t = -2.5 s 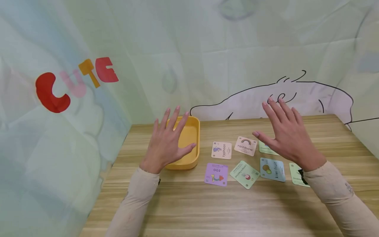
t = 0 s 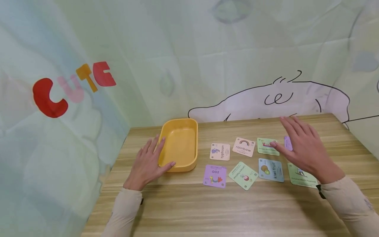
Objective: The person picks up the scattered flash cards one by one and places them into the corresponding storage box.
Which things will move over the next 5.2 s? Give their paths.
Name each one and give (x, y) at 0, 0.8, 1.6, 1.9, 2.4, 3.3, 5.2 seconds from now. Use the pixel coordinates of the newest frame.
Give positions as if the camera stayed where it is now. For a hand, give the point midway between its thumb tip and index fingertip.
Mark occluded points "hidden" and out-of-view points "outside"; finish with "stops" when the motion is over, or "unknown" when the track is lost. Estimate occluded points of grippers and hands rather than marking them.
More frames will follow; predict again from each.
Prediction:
left hand: (163, 150) (156, 148) (151, 149) stops
right hand: (267, 131) (276, 136) (282, 139) (286, 141) (287, 143) (286, 152) (286, 170)

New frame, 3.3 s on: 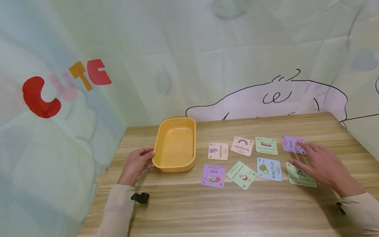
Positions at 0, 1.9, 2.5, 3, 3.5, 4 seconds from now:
right hand: (284, 151) (285, 170) stops

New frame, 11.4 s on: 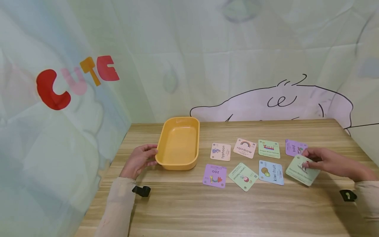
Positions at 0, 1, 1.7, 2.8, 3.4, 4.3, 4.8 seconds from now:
light green flash card: (303, 170) (291, 156) (280, 148) (266, 142) (260, 141) (252, 140) (247, 139)
right hand: (292, 163) (283, 150) (273, 143) (259, 138) (254, 136) (246, 136) (242, 135)

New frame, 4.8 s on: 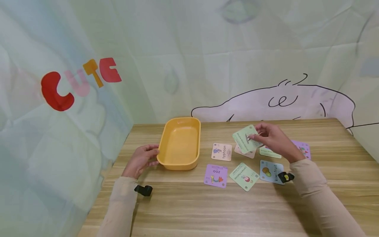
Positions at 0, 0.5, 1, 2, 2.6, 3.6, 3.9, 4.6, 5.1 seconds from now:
light green flash card: (248, 139) (244, 138) (240, 138) (228, 137) (218, 136) (203, 136) (201, 137) (194, 140) (190, 142)
right hand: (243, 135) (238, 134) (234, 134) (223, 133) (214, 133) (200, 134) (197, 134) (191, 138) (188, 141)

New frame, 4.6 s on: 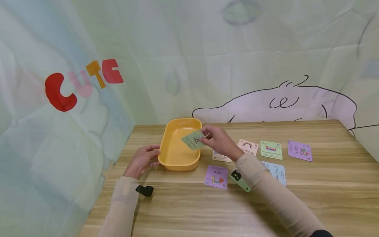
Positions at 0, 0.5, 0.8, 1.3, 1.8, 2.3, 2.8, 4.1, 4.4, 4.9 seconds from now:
light green flash card: (195, 140) (191, 143) (188, 145) (186, 147) (184, 149) stops
right hand: (192, 139) (189, 141) (186, 143) (183, 145) (181, 146) (179, 149) stops

